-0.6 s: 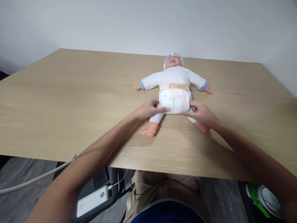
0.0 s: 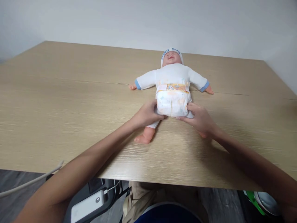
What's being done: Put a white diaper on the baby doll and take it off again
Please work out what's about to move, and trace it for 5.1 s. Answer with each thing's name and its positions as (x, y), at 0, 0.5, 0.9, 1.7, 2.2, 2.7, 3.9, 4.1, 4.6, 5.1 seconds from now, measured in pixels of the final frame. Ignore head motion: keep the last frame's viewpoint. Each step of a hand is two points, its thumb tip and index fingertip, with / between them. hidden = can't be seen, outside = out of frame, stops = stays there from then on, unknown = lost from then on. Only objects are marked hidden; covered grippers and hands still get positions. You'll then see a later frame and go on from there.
baby doll in white outfit: (173, 84) (173, 84) (173, 84) (173, 84) (173, 84) (173, 84) (175, 85) (178, 92) outside outside
white diaper with orange print: (173, 102) (173, 101) (172, 101) (173, 101) (172, 102) (174, 101) (175, 103) (179, 111) outside outside
left hand: (167, 117)/(167, 109) (167, 111)/(167, 109) (162, 99)/(159, 104) (165, 96)/(165, 103) (165, 101)/(159, 106) (154, 97)/(152, 98) (161, 85)/(154, 87) (161, 88)/(153, 91) outside outside/(155, 213)

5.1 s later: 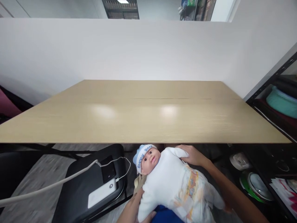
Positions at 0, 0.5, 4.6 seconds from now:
baby doll in white outfit: (175, 183) (172, 173) (160, 154)
white diaper with orange print: (196, 197) (189, 181) (175, 145)
left hand: (157, 196)/(157, 169) (156, 188)/(158, 172) unknown
right hand: (180, 160)/(172, 152) (182, 163)/(179, 162) unknown

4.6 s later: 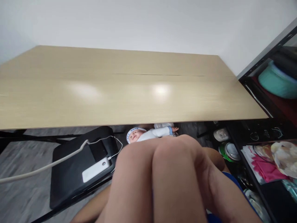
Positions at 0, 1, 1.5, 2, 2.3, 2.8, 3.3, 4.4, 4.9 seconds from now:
baby doll in white outfit: (149, 134) (149, 134) (154, 152) (155, 153) (158, 162) (162, 147) (161, 116) (156, 80) (155, 74)

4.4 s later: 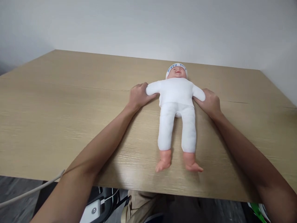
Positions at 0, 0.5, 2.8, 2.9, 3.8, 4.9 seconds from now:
baby doll in white outfit: (176, 99) (176, 92) (179, 93) stops
white diaper with orange print: hidden hidden (186, 199) (193, 220) (179, 192) (174, 177)
left hand: (157, 94)/(148, 91) (156, 89)/(149, 81) unknown
right hand: (194, 96)/(198, 95) (193, 94)/(198, 86) (194, 207)/(194, 190) outside/(199, 207) (195, 213)/(198, 188) (164, 175)/(165, 153)

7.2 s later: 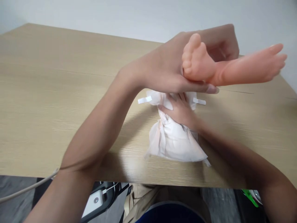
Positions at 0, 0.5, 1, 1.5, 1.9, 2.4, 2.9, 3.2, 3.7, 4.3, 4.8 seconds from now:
baby doll in white outfit: hidden hidden (203, 66) (192, 72) (196, 71) (198, 70) (196, 77) (191, 78) (188, 80) (184, 80) (183, 79)
white diaper with orange print: (174, 127) (174, 119) (173, 110) (174, 110) (175, 109) (176, 110) (178, 113) stops

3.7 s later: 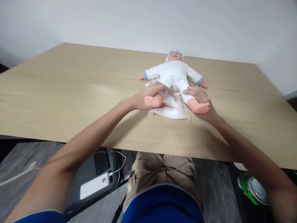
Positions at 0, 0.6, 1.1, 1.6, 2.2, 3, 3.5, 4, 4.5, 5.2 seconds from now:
white diaper with orange print: (172, 104) (172, 104) (172, 104) (172, 104) (171, 99) (174, 80) (174, 82) (173, 90) (172, 90) (172, 93)
left hand: (168, 108)/(172, 98) (153, 112)/(161, 104) (150, 111)/(162, 104) (156, 112)/(162, 102) (160, 99)/(161, 99) (168, 64)/(162, 71) (168, 65)/(161, 74) (167, 74)/(159, 82) (167, 74)/(161, 83) (176, 79)/(179, 77)
right hand: (192, 101)/(182, 97) (192, 108)/(183, 107) (193, 109)/(183, 106) (190, 111)/(182, 103) (189, 107)/(183, 104) (182, 70)/(183, 76) (182, 74)/(184, 79) unknown

